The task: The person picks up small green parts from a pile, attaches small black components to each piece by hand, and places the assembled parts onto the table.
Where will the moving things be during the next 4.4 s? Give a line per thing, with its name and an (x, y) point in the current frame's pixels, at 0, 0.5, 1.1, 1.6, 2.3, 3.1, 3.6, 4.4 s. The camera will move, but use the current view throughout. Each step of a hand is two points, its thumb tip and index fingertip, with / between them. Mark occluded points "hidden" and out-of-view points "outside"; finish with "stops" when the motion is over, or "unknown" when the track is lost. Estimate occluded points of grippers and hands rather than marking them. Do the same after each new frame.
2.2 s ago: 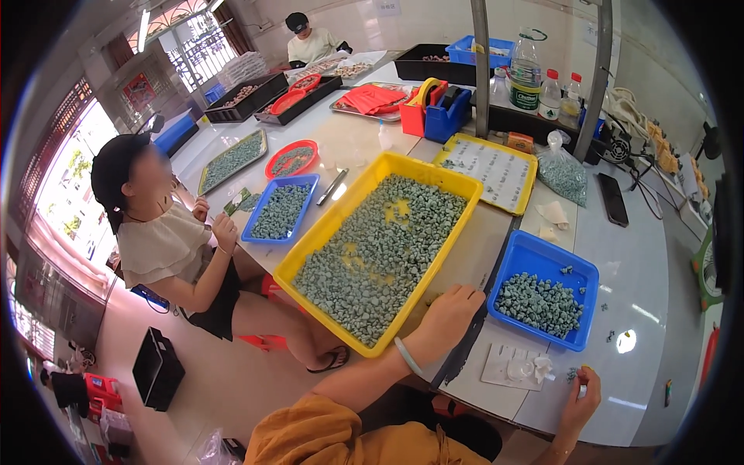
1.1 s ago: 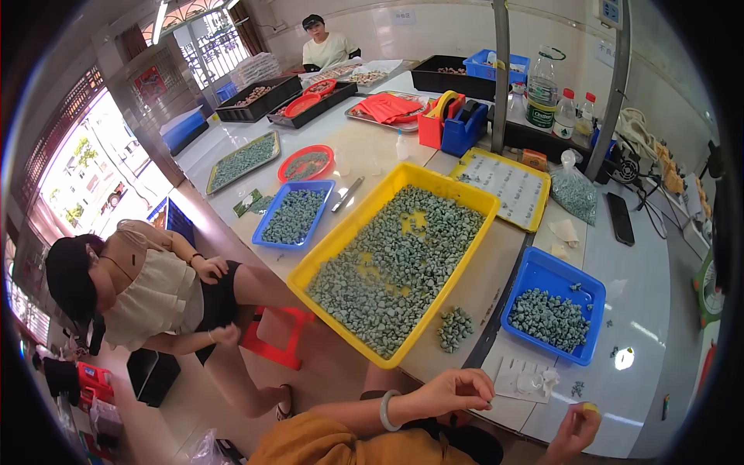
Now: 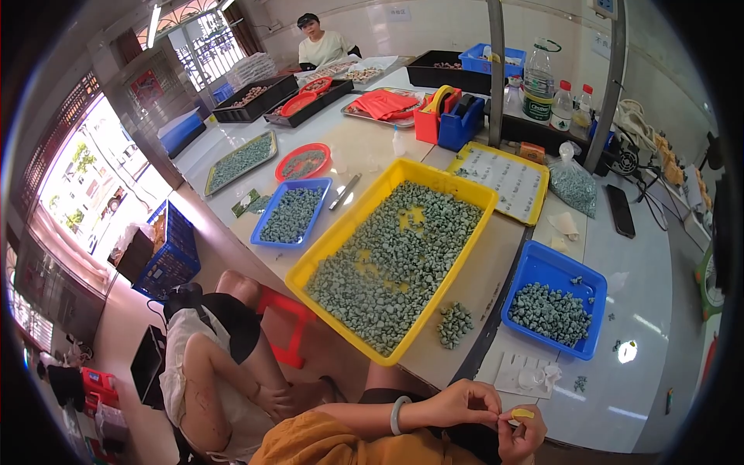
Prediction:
small green plastic figurine: (500, 415) (500, 413) (502, 406) (500, 421) (502, 417) (507, 408) (513, 396) (507, 399)
left hand: (493, 421)/(491, 419) (494, 416)/(493, 413) (498, 404)/(495, 407) (495, 422)/(492, 420) (497, 420)/(495, 420) (497, 411)/(503, 408) (504, 402)/(514, 394) (500, 407)/(509, 396)
right hand: (503, 421)/(512, 415) (501, 418)/(514, 411) (504, 409)/(520, 396) (498, 425)/(515, 416) (498, 422)/(514, 417) (522, 417)/(537, 414) (528, 419)/(546, 410) (532, 415)/(548, 409)

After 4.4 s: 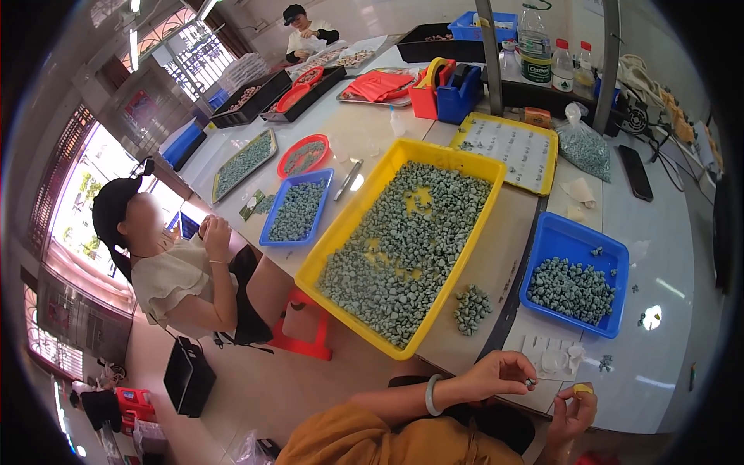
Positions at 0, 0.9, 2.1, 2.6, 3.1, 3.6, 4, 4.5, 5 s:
left hand: (523, 392)/(532, 381) (526, 382)/(529, 369) (526, 388)/(532, 370) (523, 390)/(528, 378) (541, 303)/(546, 285) (474, 290)/(480, 285) (486, 294)/(497, 284) (493, 297)/(496, 290) (517, 387)/(524, 383)
right hand: (557, 399)/(572, 393) (569, 371)/(580, 362) (538, 384)/(550, 376) (531, 389)/(535, 385) (560, 401)/(581, 385) (621, 367)/(631, 351) (613, 358)/(621, 339) (616, 358)/(624, 338) (576, 394)/(594, 371)

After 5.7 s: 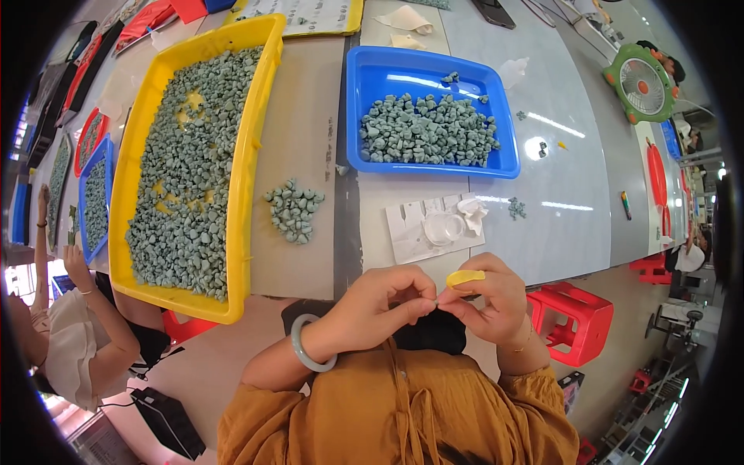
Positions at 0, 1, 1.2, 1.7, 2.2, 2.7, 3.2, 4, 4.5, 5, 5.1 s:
small green plastic figurine: (436, 301) (422, 262) (422, 262) (419, 262) (419, 268) (410, 265) (419, 264) hidden hidden hidden hidden
left hand: (428, 303)/(428, 300) (420, 274)/(422, 256) (420, 276)/(422, 256) (416, 272)/(415, 252) (417, 282)/(418, 258) (409, 279)/(413, 258) (415, 273)/(420, 258) (353, 189)/(346, 172) (355, 203)/(358, 194) (416, 289)/(426, 281) (421, 294)/(432, 285)
right hand: (439, 303)/(451, 287) (475, 235)/(478, 216) (475, 246)/(484, 223) (439, 269)/(458, 247) (427, 272)/(442, 256) (421, 267)/(425, 268) (433, 266)/(431, 268) (486, 130)/(485, 92) (523, 204)/(527, 192) (526, 205)/(536, 196) (520, 209)/(531, 203)

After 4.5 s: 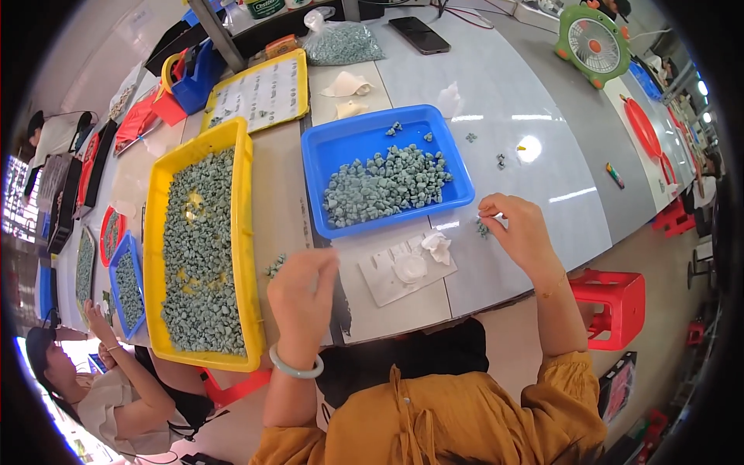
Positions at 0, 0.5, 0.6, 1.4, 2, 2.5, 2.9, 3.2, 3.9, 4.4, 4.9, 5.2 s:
small green plastic figurine: hidden hidden hidden (402, 335) (397, 311) (389, 304) (384, 304) (382, 307) (385, 312) (381, 314) (404, 173) hidden
left hand: (329, 267)/(329, 260) (393, 326)/(398, 318) (399, 329)/(405, 320) (395, 336)/(399, 335) (397, 318)/(398, 306) (389, 315)/(389, 299) (386, 318)/(377, 296) (384, 321)/(375, 296) (382, 323)/(368, 298) (378, 327)/(365, 302) (327, 326)/(313, 316) (317, 287)/(307, 273)
right hand: (488, 222)/(487, 211) (491, 222)/(496, 210) (483, 229)/(491, 220) (405, 337)/(406, 324) (440, 268)/(441, 252) (436, 267)/(433, 255) (411, 303)/(411, 289) (392, 314)/(394, 302) (394, 319)/(391, 313) (390, 322)/(389, 324) (413, 182)/(398, 146) (459, 197)/(450, 164)

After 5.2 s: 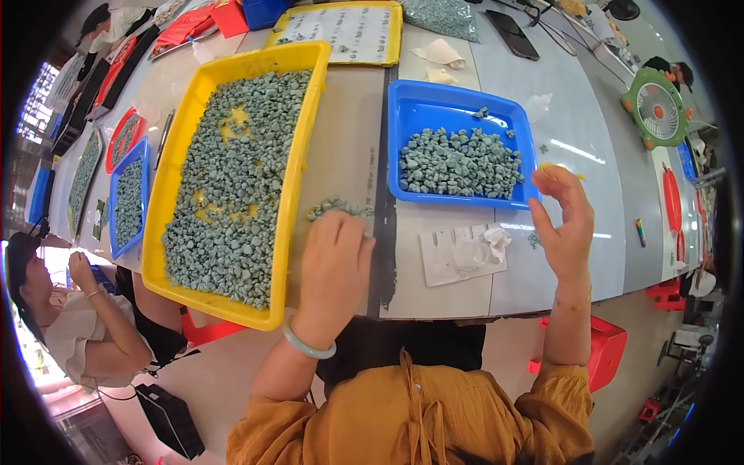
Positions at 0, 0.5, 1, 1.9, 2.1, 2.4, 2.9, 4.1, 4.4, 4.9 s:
small green plastic figurine: hidden hidden hidden (460, 314) (460, 310) (463, 316) (450, 285) (452, 291) (450, 293) hidden
left hand: (368, 245)/(364, 227) (376, 225)/(379, 216) (422, 301)/(432, 291) (454, 312)/(456, 314) (454, 308)/(454, 310) (455, 313)/(455, 314) (448, 297)/(450, 280) (447, 302)/(446, 283) (445, 303)/(445, 286) (392, 262)/(391, 235)
right hand: (536, 201)/(543, 168) (552, 246)/(554, 229) (548, 236)/(548, 218) (462, 317)/(479, 300) (462, 315)/(476, 296) (463, 317)/(476, 296) (498, 260)/(504, 245) (461, 293)/(469, 288) (458, 300)/(459, 299) (498, 200)/(500, 163)

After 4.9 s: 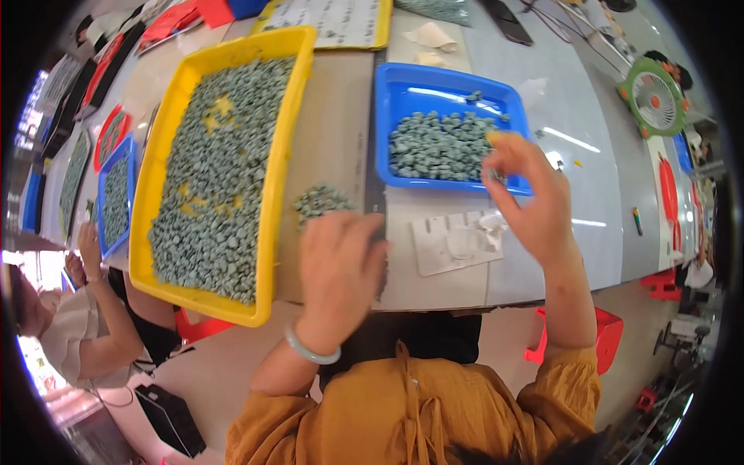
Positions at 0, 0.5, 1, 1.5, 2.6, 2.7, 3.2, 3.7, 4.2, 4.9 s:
small green plastic figurine: hidden hidden hidden hidden (453, 302) (454, 302) (456, 307) (453, 289) (441, 279) (445, 281)
left hand: (382, 252)/(380, 224) (341, 232)/(342, 218) (362, 249)/(370, 233) (391, 255)/(390, 249) (444, 305)/(450, 300) (445, 306)/(451, 300) (449, 314)/(450, 311) (445, 295)/(452, 290) (439, 288)/(441, 276) (441, 296)/(442, 270)
right hand: (492, 186)/(493, 146) (542, 216)/(544, 207) (539, 220)/(540, 205) (543, 211)/(544, 191) (465, 298)/(470, 293) (465, 300)/(470, 295) (463, 313)/(478, 305) (494, 261)/(509, 250) (495, 244)/(504, 240) (457, 285)/(470, 280)

